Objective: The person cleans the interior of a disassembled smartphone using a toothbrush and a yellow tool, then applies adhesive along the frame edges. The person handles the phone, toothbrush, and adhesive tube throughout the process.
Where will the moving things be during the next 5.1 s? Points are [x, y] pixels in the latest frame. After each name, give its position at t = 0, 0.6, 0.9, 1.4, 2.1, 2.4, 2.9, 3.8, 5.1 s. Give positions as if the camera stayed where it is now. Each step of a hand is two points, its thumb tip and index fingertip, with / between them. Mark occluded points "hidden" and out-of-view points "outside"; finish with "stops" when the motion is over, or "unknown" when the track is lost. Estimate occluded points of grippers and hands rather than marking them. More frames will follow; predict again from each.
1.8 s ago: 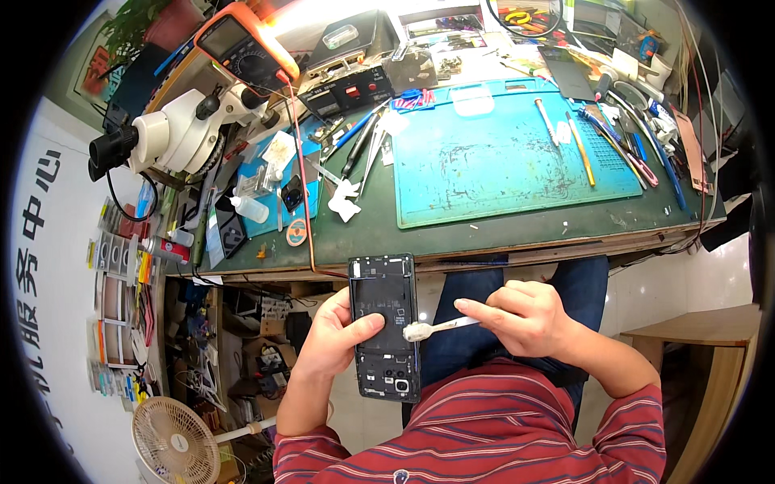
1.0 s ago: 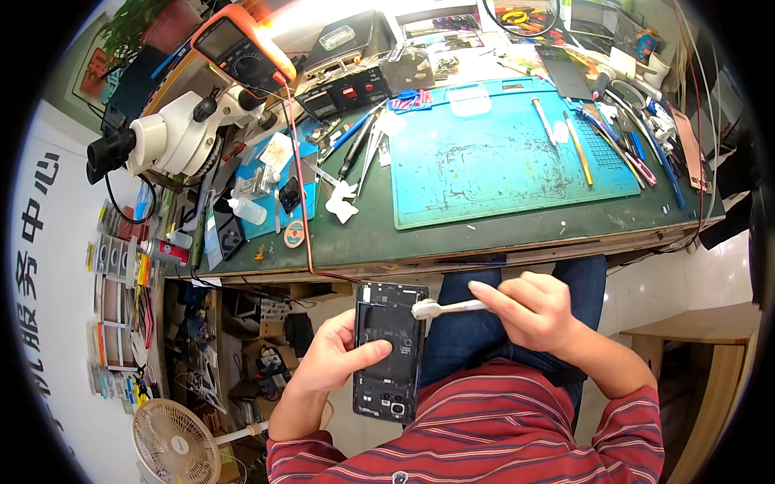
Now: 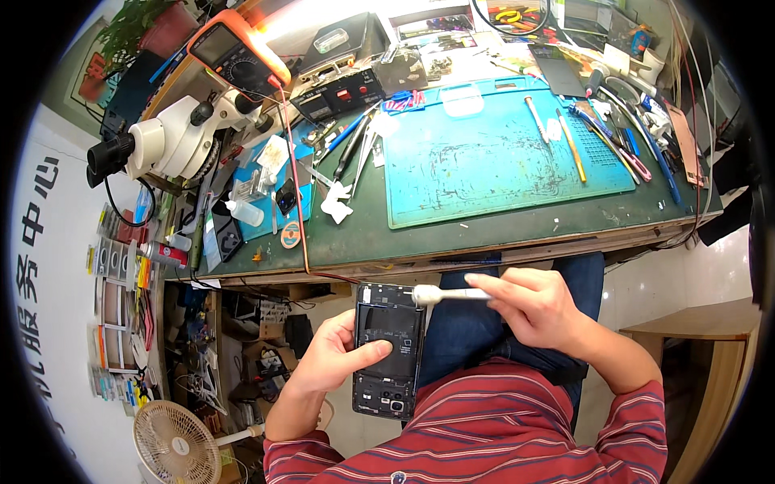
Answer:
black disassembled smartphone: [389, 351] [392, 351] [391, 343] [385, 321] [368, 299] [370, 294] [396, 334] [408, 338] [411, 327]
white toothbrush: [472, 294] [473, 318] [471, 303] [472, 304] [471, 353] [468, 350] [506, 247] [519, 270] [496, 273]
left hand: [386, 348]/[391, 316] [390, 347]/[397, 317] [389, 334]/[397, 304] [380, 307]/[383, 288] [363, 288]/[359, 269] [363, 283]/[359, 267] [397, 330]/[399, 303] [407, 330]/[412, 304] [415, 324]/[416, 298]
right hand: [491, 305]/[473, 279] [497, 318]/[474, 301] [488, 316]/[471, 294] [494, 304]/[474, 287] [493, 341]/[468, 330] [486, 350]/[465, 337] [515, 263]/[505, 238] [531, 287]/[524, 255] [498, 288]/[502, 286]

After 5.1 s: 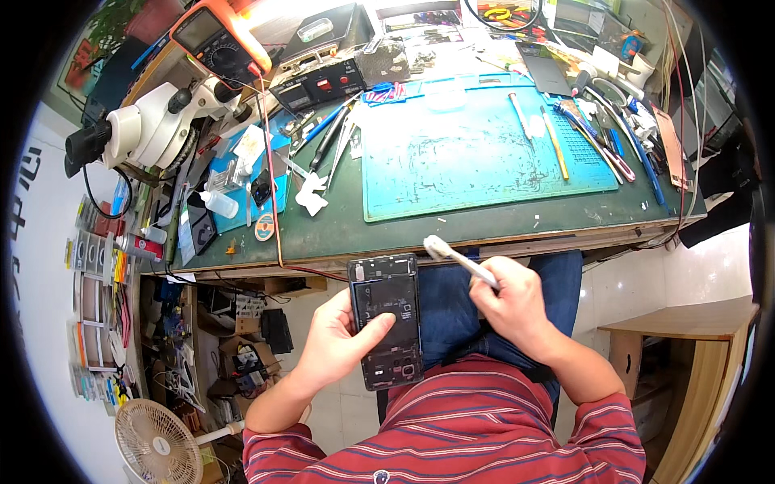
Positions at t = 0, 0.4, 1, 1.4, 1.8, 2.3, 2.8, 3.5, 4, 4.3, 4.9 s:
black disassembled smartphone: [386, 322] [384, 338] [394, 347] [398, 341] [407, 356] [392, 269] [420, 313] [401, 307] [398, 325] [386, 382] [379, 377]
white toothbrush: [473, 267] [468, 287] [480, 266] [466, 250] [462, 286] [501, 257] [422, 277] [528, 108] hidden hidden hidden
left hand: [390, 319]/[391, 293] [383, 330]/[388, 301] [399, 344]/[407, 317] [404, 343]/[411, 317] [418, 352]/[426, 330] [375, 307]/[376, 255] [419, 327]/[418, 278] [402, 320]/[397, 268] [394, 347]/[386, 316] [334, 384]/[345, 380] outside
right hand: [475, 283]/[480, 281] [489, 289]/[475, 266] [508, 280]/[496, 249] [494, 281]/[474, 246] [442, 312]/[433, 262] [464, 281]/[466, 270] [473, 292]/[436, 265] [567, 156]/[553, 123] [411, 343]/[400, 330] [393, 387]/[384, 378] [379, 381]/[381, 368]

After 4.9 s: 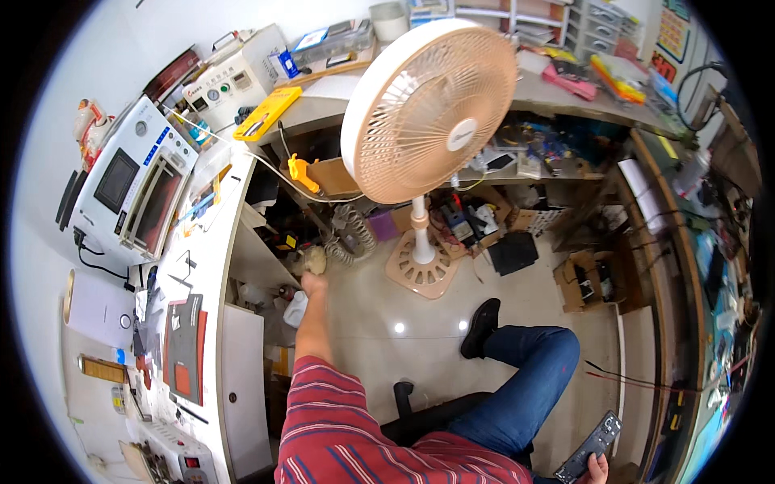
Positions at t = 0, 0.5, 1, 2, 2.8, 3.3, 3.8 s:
black disassembled smartphone: [587, 450] [595, 398] [593, 395] [588, 388] [575, 395] [577, 397] [570, 402]
yellow air blow gun: [302, 174] [302, 174] [302, 174] [291, 174] [364, 299] [547, 407] [550, 401]
left hand: [319, 274]/[309, 271] [289, 248]/[279, 244] [278, 246]/[277, 248] [304, 182]/[299, 187] [349, 286]/[356, 279] [511, 407]/[499, 393] [513, 401]/[496, 385]
right hand: [592, 456]/[592, 448] [592, 421]/[583, 423] [600, 393]/[597, 400] [582, 407]/[582, 407] [580, 398]/[577, 387] [581, 400]/[579, 397] [574, 404]/[571, 400]

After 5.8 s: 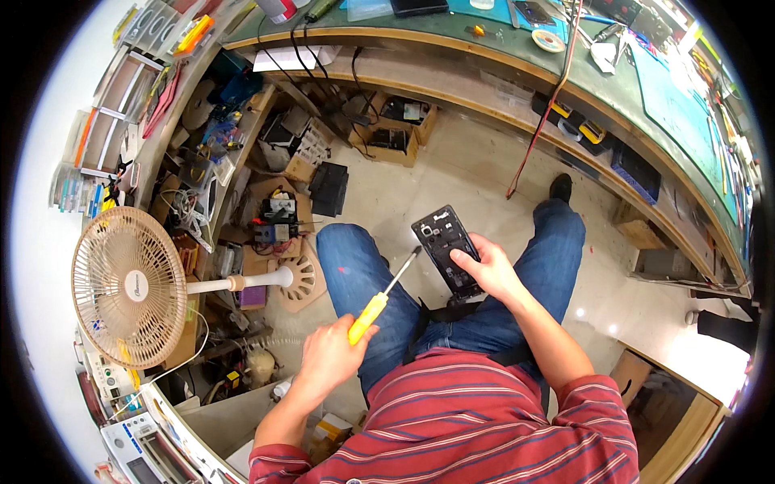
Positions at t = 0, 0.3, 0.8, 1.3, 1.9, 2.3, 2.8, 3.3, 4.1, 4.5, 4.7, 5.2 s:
black disassembled smartphone: [451, 253] [457, 233] [456, 230] [450, 238] [440, 252] [444, 249] [449, 248] [447, 250] [458, 238] [458, 237] [469, 224] [480, 215]
yellow air blow gun: [367, 318] [388, 342] [401, 337] [377, 313] [368, 290] [366, 299] [358, 317] [366, 316] [393, 343] [399, 336] [407, 334] [395, 336]
left hand: [377, 330]/[355, 334] [392, 353]/[370, 354] [404, 349]/[381, 348] [392, 327]/[368, 329] [383, 305]/[358, 310] [376, 311]/[352, 315] [370, 329]/[346, 332] [376, 328]/[354, 329] [398, 354]/[376, 351] [402, 346]/[377, 345] [406, 345]/[382, 344] [398, 348]/[374, 347]
right hand: [453, 253]/[451, 250] [459, 231]/[455, 228] [460, 224]/[454, 220] [453, 234]/[446, 230] [442, 254]/[439, 248] [447, 250]/[443, 244] [453, 247]/[447, 243] [451, 250]/[445, 245] [462, 234]/[455, 231] [467, 230]/[457, 228] [478, 221]/[469, 216] [488, 216]/[479, 208]

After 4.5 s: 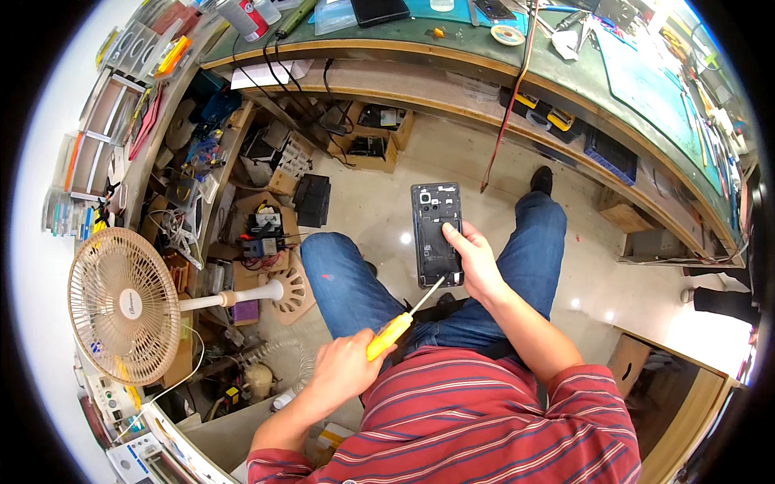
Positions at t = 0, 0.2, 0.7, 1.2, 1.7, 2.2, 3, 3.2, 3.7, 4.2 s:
black disassembled smartphone: [437, 235] [447, 221] [458, 212] [454, 218] [432, 249] [437, 244] [418, 232] [423, 229] [439, 224] [411, 235]
yellow air blow gun: [387, 336] [395, 334] [384, 337] [369, 326] [359, 292] [390, 321] [174, 375] [183, 364] [205, 346] hidden
left hand: [390, 345]/[366, 347] [395, 344]/[370, 345] [387, 348]/[363, 349] [369, 335]/[349, 339] [369, 308]/[345, 311] [389, 340]/[369, 338] [168, 373]/[166, 380] [184, 364]/[178, 376] [247, 380]/[238, 388] [237, 343]/[226, 348]
right hand: [445, 227]/[436, 226] [456, 218]/[447, 213] [465, 212]/[457, 205] [462, 218]/[452, 212] [436, 248]/[427, 243] [439, 245]/[433, 239] [417, 224]/[413, 220] [422, 226]/[423, 215] [429, 214]/[430, 210] [407, 228]/[407, 228]

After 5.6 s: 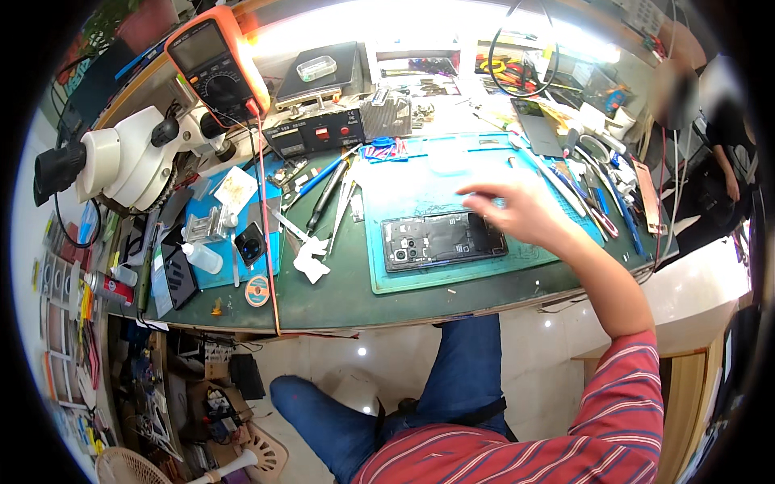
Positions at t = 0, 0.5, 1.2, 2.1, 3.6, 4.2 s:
thin metal pick tool: hidden hidden hidden [625, 202] [464, 257] [464, 255]
left hand: [340, 456]/[323, 447] [365, 434]/[351, 425] [356, 421]/[339, 408] [385, 355]/[382, 343] [380, 291]/[355, 253] [397, 289]/[365, 255]
right hand: [475, 207]/[464, 187] [565, 199]/[566, 186] [594, 219]/[598, 217] [606, 207]/[606, 211] [434, 271]/[420, 263] [435, 273]/[420, 261]

